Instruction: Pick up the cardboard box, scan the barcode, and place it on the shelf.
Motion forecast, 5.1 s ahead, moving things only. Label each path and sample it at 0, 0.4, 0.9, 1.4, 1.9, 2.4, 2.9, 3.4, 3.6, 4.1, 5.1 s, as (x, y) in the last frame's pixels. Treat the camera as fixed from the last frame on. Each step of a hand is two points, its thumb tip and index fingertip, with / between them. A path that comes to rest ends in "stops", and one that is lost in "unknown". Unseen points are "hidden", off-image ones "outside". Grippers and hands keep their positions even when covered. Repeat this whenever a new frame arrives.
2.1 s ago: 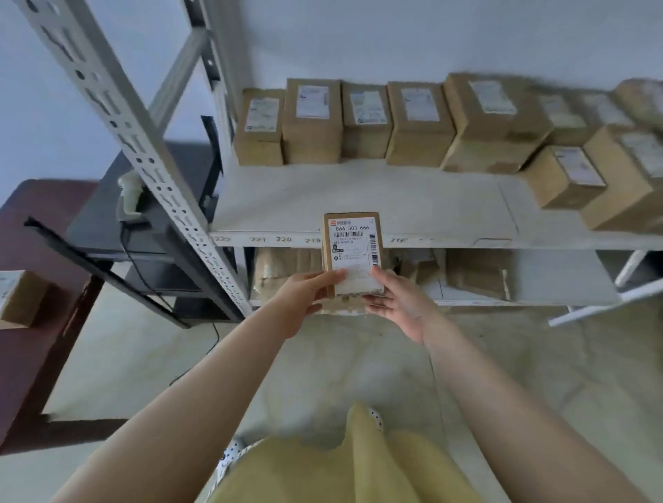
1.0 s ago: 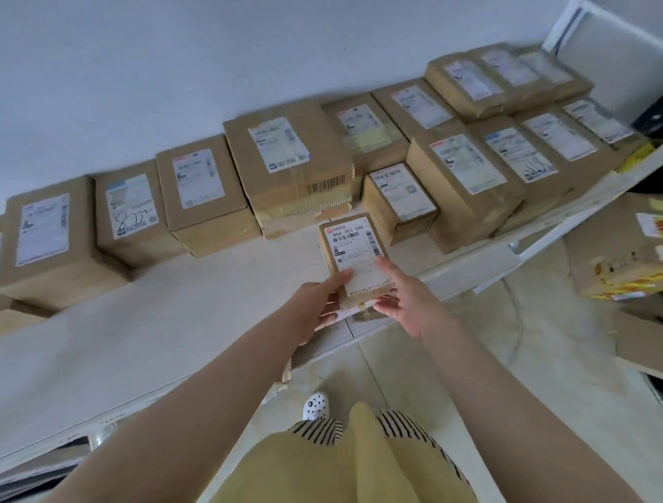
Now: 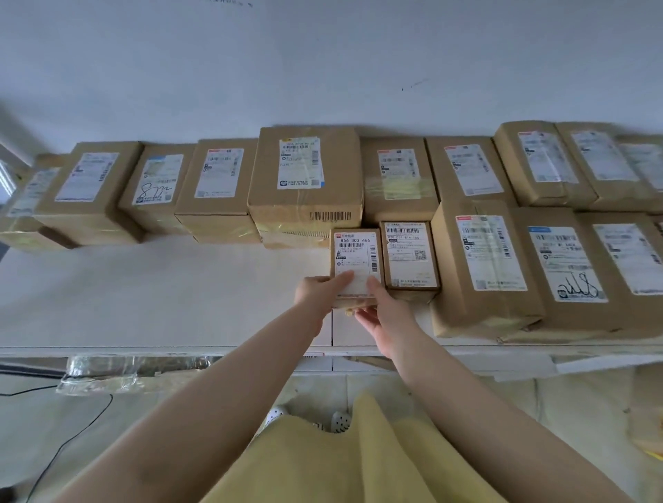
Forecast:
left hand: (354, 274)/(346, 286) (352, 271)/(349, 282) (352, 266)/(335, 280) (310, 285)/(309, 295) (66, 407)/(66, 412) outside outside outside outside outside outside
right hand: (363, 280)/(363, 289) (365, 277)/(364, 289) (364, 277)/(362, 291) (340, 300)/(338, 319) (107, 379)/(112, 392) outside outside outside outside outside outside

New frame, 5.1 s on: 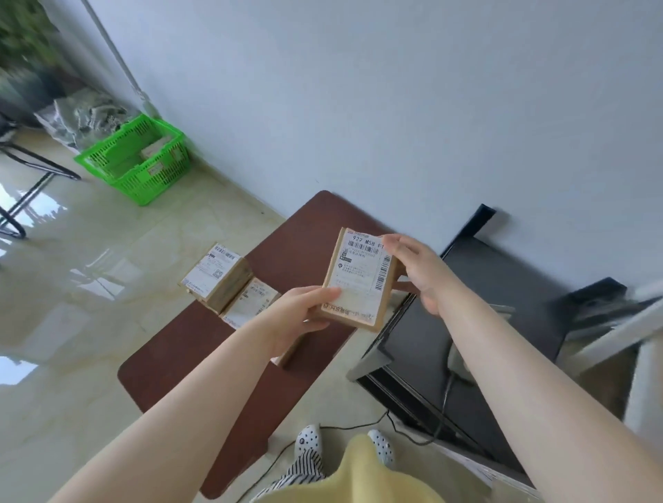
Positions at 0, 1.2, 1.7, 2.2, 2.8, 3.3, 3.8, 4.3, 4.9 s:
small cardboard box with white label: (360, 278) (369, 274) (356, 273) (354, 272) (343, 276) (347, 276) (393, 277) (411, 282) (422, 373)
gray handheld barcode scanner: (461, 353) (464, 282) (417, 293) (442, 304) (439, 316) (484, 314) (481, 328) (484, 329) (490, 321)
left hand: (337, 290)/(345, 293) (374, 297)/(367, 290) (369, 297)/(361, 291) (342, 284)/(345, 284) (330, 285)/(335, 286) (337, 290)/(341, 290) (383, 292)/(390, 290) (405, 305)/(410, 301) (417, 418)/(421, 415)
right hand: (381, 237)/(371, 244) (467, 281)/(449, 288) (430, 296)/(399, 304) (456, 315)/(435, 315) (457, 328)/(434, 324) (477, 305)/(481, 313) (472, 329)/(475, 334) (478, 331)/(487, 341) (453, 422)/(436, 416)

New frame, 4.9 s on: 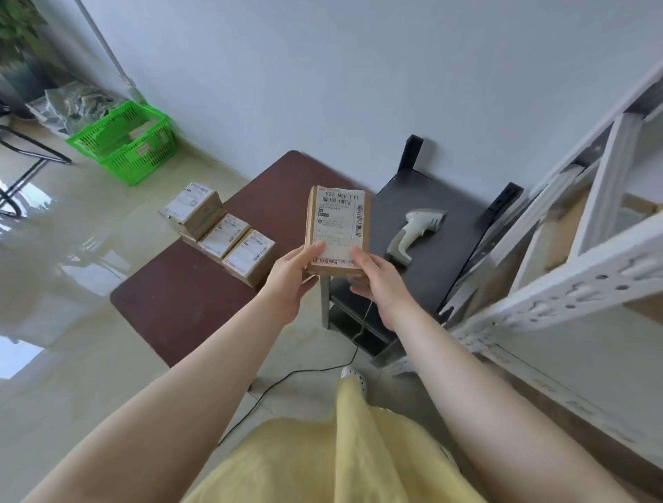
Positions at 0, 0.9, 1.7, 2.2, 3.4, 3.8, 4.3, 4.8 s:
small cardboard box with white label: (338, 230) (542, 469) outside outside outside outside outside outside
left hand: (324, 244)/(330, 247) outside/(518, 500) outside outside outside outside outside (653, 498)/outside
right hand: (351, 246)/(343, 251) outside outside outside outside outside outside outside

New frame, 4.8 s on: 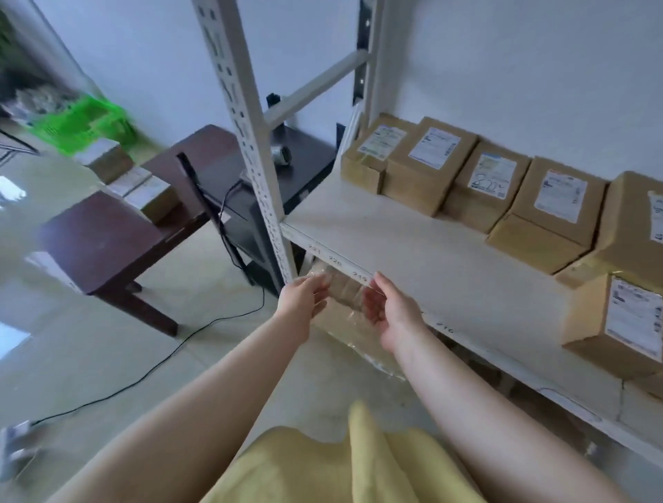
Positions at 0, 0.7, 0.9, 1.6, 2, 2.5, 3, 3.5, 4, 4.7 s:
small cardboard box with white label: (152, 199) (152, 199) (152, 199) (152, 199) (151, 200) (144, 189) (134, 126) (174, 110) (179, 113) (171, 119)
gray handheld barcode scanner: (276, 158) (276, 158) (276, 158) (276, 158) (276, 158) (276, 158) (276, 158) (276, 158) (264, 167) (259, 144)
left hand: (324, 279)/(327, 281) (153, 236)/(155, 237) (125, 212)/(127, 214) (122, 184)/(124, 199) (132, 195)/(133, 207) (130, 186)/(134, 201) (115, 127)/(126, 134) (147, 106)/(159, 117) (157, 109)/(167, 122) (150, 116)/(160, 128)
right hand: (370, 275)/(369, 284) (185, 214)/(186, 224) (155, 189)/(158, 198) (149, 174)/(155, 182) (163, 180)/(170, 184) (147, 163)/(150, 166) (138, 96)/(137, 100) (182, 79)/(185, 91) (247, 145)/(270, 157) (241, 136)/(254, 142)

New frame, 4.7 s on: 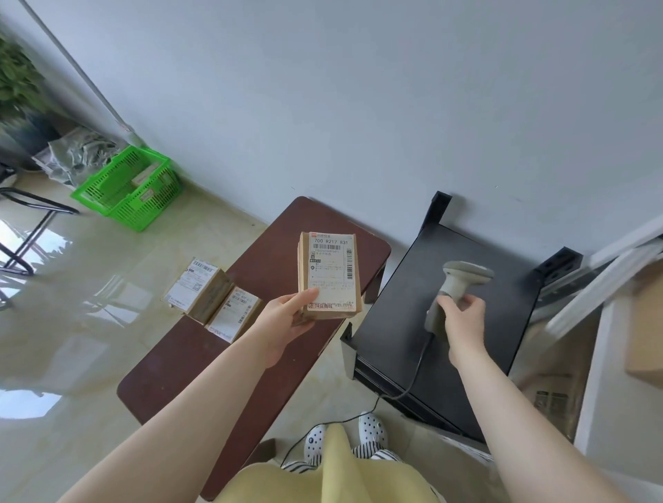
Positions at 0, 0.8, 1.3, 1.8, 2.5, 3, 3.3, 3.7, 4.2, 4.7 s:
small cardboard box with white label: (329, 274) (312, 266) (314, 262) (326, 260) (344, 264) (377, 267) (381, 276) (407, 289) (477, 494) outside
gray handheld barcode scanner: (453, 290) (389, 275) (371, 257) (366, 264) (453, 301) (444, 310) (446, 310) (453, 297) stops
left hand: (315, 291)/(319, 294) (293, 279)/(300, 279) (301, 278)/(306, 278) (320, 276)/(322, 277) (332, 282)/(333, 282) (362, 288)/(365, 287) (365, 296)/(369, 296) (391, 305)/(397, 306) (443, 484)/(441, 468) outside
right hand: (439, 294)/(455, 297) (392, 283)/(390, 284) (365, 260)/(352, 269) (363, 255)/(349, 270) (439, 291)/(454, 306) (438, 309)/(452, 316) (442, 310)/(462, 319) (434, 291)/(413, 306) (492, 498)/(465, 483) outside

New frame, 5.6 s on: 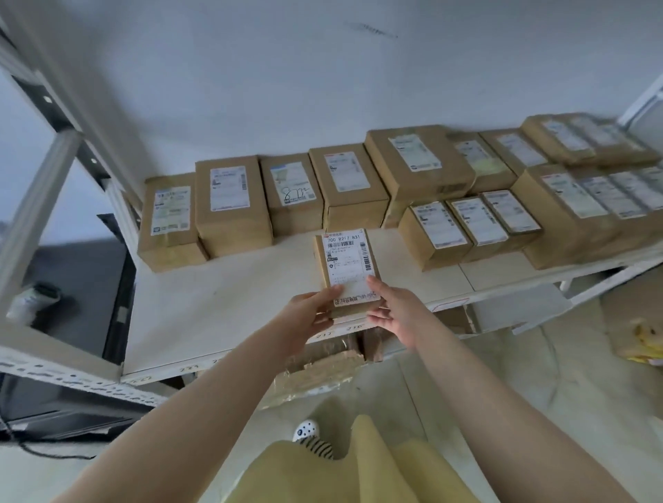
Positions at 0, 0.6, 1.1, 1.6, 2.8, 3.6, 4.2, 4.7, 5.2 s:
small cardboard box with white label: (347, 271) (405, 233) (412, 228) (420, 227) (412, 245) hidden hidden hidden hidden
left hand: (343, 289)/(342, 301) (393, 245)/(391, 256) (401, 242)/(385, 234) (412, 235)/(381, 230) (267, 325)/(272, 326) outside outside outside outside
right hand: (366, 278)/(365, 292) (414, 244)/(415, 255) (422, 240)/(422, 244) (436, 237)/(434, 244) (337, 275)/(336, 290) outside outside outside outside

